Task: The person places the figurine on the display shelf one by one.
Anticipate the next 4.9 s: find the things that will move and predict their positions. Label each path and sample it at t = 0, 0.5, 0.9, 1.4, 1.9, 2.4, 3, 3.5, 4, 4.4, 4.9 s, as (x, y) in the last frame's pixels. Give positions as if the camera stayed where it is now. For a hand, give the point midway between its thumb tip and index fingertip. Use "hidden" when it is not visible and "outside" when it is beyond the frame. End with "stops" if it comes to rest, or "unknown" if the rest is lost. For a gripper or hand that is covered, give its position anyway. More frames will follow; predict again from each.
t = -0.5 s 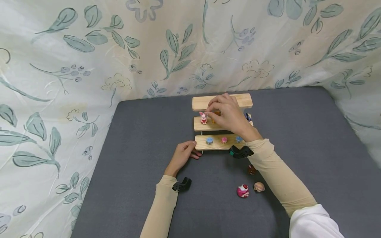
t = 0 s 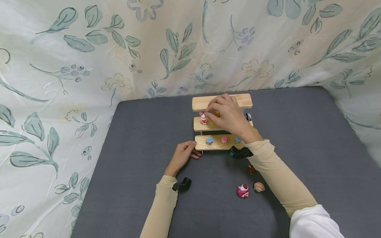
right hand: (207, 114) (207, 114) (208, 113) (214, 115) (223, 120) (240, 126) (252, 134) (254, 144) (253, 152) (252, 158) (251, 165)

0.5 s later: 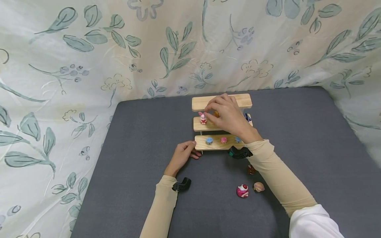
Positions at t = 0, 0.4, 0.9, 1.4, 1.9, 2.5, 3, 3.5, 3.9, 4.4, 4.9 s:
right hand: (206, 114) (207, 113) (214, 115) (223, 120) (240, 125) (251, 134) (253, 144) (252, 152) (252, 157) (250, 165) (251, 166)

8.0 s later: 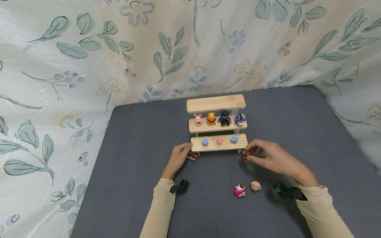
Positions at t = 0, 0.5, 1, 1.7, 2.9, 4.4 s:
brown kangaroo figurine: (245, 156) (242, 151) (241, 144) (241, 132) (241, 109) (238, 95)
right hand: (248, 156) (246, 151) (246, 144) (247, 131) (245, 105) (241, 88)

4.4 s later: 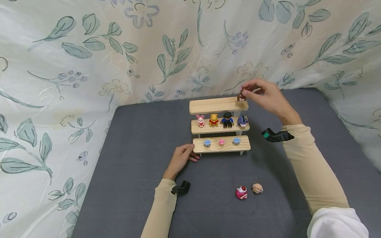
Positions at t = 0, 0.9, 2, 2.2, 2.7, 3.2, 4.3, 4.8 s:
right hand: (244, 89) (241, 89) (239, 91) (239, 91) (239, 91) (240, 90) (249, 81) (251, 88)

